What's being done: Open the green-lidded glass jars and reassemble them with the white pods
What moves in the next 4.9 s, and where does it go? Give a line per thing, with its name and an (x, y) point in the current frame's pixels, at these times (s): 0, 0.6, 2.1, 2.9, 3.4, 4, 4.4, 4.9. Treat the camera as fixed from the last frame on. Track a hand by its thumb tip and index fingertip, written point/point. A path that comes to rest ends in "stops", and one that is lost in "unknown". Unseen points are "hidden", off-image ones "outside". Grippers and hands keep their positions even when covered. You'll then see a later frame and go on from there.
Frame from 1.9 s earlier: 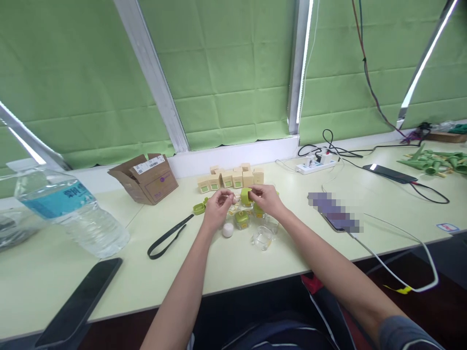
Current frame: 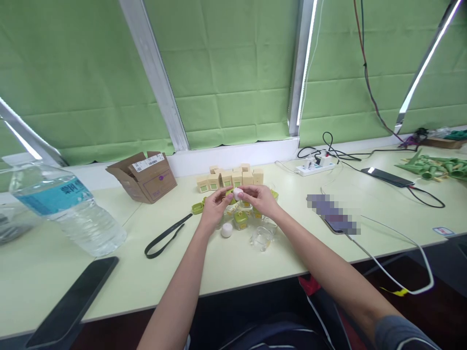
green jar lid: (231, 197) (231, 194) (231, 196) (232, 194) (224, 193) (217, 189) (233, 194) (234, 197)
white pod: (238, 193) (239, 195) (234, 197) (238, 193) (230, 190) (223, 189) (238, 194) hidden
small clear glass jar: hidden hidden hidden hidden (231, 205) (230, 198) (244, 195) (243, 198)
left hand: (233, 194)/(233, 187) (234, 196)/(232, 188) (231, 194)/(234, 188) (234, 197)/(235, 187) (228, 191)/(225, 183) (224, 190)/(217, 183) (236, 200)/(233, 188) (236, 202)/(234, 190)
right hand: (239, 195)/(236, 189) (237, 199)/(235, 188) (235, 203)/(229, 191) (238, 197)/(234, 186) (240, 193)/(236, 194) (232, 208)/(231, 193) (238, 204)/(236, 184) (239, 203)/(235, 190)

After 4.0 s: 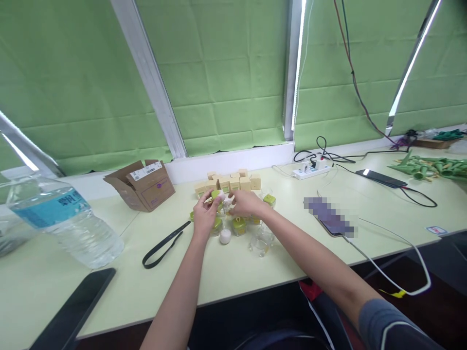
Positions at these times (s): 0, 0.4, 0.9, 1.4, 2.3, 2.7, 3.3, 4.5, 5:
green jar lid: (215, 195) (231, 200) (232, 203) (237, 200) (245, 203) stops
white pod: (221, 195) (236, 200) hidden hidden hidden hidden hidden hidden hidden
small clear glass jar: (228, 204) (242, 200) (241, 204) (243, 202) (245, 208) stops
green jar lid: hidden hidden hidden hidden hidden hidden (210, 206) (228, 201) (232, 206)
left hand: (222, 197)/(215, 189) (235, 206)/(231, 194) (235, 208)/(232, 196) (234, 204)/(233, 197) (230, 220)/(234, 211) (232, 219)/(236, 205) (209, 202)/(213, 201) (237, 206)/(233, 193) (239, 212)/(234, 200)
right hand: (231, 213)/(229, 199) (237, 210)/(234, 190) (238, 209)/(233, 196) (235, 207)/(234, 194) (249, 215)/(246, 214) (249, 213)/(248, 215) (246, 196)/(241, 193) (238, 202)/(235, 198) (239, 206)/(236, 206)

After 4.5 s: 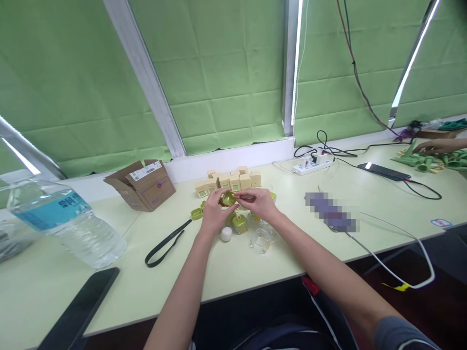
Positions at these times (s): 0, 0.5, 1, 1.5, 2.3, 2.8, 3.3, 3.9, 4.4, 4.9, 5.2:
green jar lid: (228, 199) (231, 205) (235, 205) (234, 205) (238, 204) (219, 196) (212, 195) (220, 195) (227, 198) (227, 200) (227, 202)
left hand: (237, 204)/(232, 191) (239, 211)/(234, 198) (241, 213)/(239, 198) (235, 206)/(237, 195) (230, 203)/(231, 196) (224, 201)/(218, 191) (217, 195)/(212, 189) (225, 199)/(221, 188) (231, 204)/(227, 191) (229, 202)/(229, 194) (228, 200)/(231, 193)
right hand: (237, 201)/(234, 197) (238, 205)/(236, 205) (239, 205)/(237, 206) (237, 204)/(234, 204) (241, 199)/(245, 207) (240, 189)/(237, 189) (232, 200)/(225, 197) (234, 190)/(231, 185) (233, 203)/(230, 193) (231, 205)/(227, 194) (232, 205)/(226, 195)

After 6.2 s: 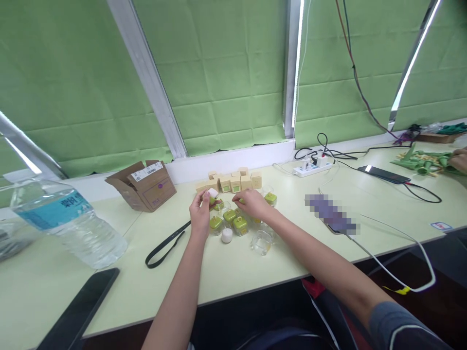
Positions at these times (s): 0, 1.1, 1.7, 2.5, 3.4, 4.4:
green jar lid: (211, 199) (219, 199) (229, 200) (227, 202) (224, 205) hidden
white pod: (213, 193) (226, 198) hidden hidden hidden hidden
green jar lid: (218, 204) hidden hidden hidden hidden (236, 202)
left hand: (210, 192)/(211, 189) (223, 198)/(220, 192) (227, 200)/(229, 191) (232, 209)/(232, 200) unknown
right hand: (235, 201)/(232, 203) (234, 203)/(229, 191) (235, 197)/(229, 190) (243, 199)/(238, 199) (238, 206)/(239, 207) (239, 202)/(240, 197)

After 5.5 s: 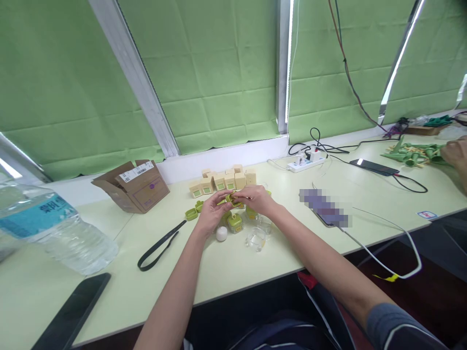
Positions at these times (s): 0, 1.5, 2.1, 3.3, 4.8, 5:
green jar lid: (230, 198) (233, 197) (232, 195) (235, 199) (217, 195) (219, 195)
left hand: (233, 204)/(232, 192) (234, 205)/(232, 191) (234, 203)/(230, 188) (227, 200)/(226, 192) (215, 192)/(215, 186) (216, 193)/(216, 187)
right hand: (235, 198)/(230, 200) (237, 199)/(242, 207) (233, 198)/(234, 196) (236, 196)/(234, 200) (255, 203)/(251, 198) (252, 196)/(249, 192)

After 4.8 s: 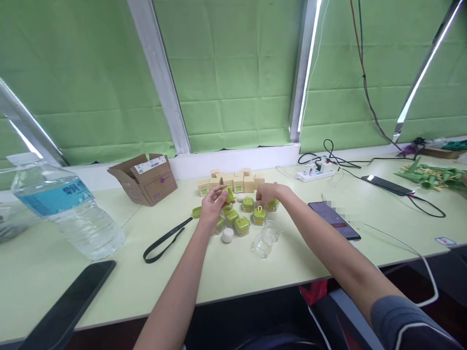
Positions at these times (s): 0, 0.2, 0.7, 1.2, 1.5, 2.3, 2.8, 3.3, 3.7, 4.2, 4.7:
green jar lid: (228, 195) (230, 196) (235, 196) (237, 198) (236, 199) (235, 200) (227, 194) (230, 195) (233, 197) (239, 194) (263, 183)
white pod: (258, 201) (257, 194) (243, 196) (243, 200) (241, 200) (240, 199) (233, 194) (237, 196) (239, 198) hidden hidden
small clear glass jar: hidden hidden hidden hidden hidden (274, 192) (271, 189) (258, 190) (246, 199) (245, 197) (262, 188)
left hand: (227, 193)/(226, 187) (228, 193)/(227, 187) (236, 198)/(235, 190) (238, 200)/(236, 191) (238, 199)/(238, 191) (237, 198)/(239, 191) (232, 193)/(231, 187) (235, 196)/(233, 188) (237, 199)/(233, 189) (241, 200)/(237, 190) (213, 198)/(215, 197)
right hand: (263, 208)/(259, 203) (261, 201)/(258, 196) (243, 201)/(241, 193) (242, 205)/(239, 193) (240, 205)/(236, 193) (241, 204)/(237, 191) (266, 188)/(268, 184) (257, 196)/(251, 183) (240, 206)/(235, 179) (238, 204)/(234, 184) (258, 188)/(259, 184)

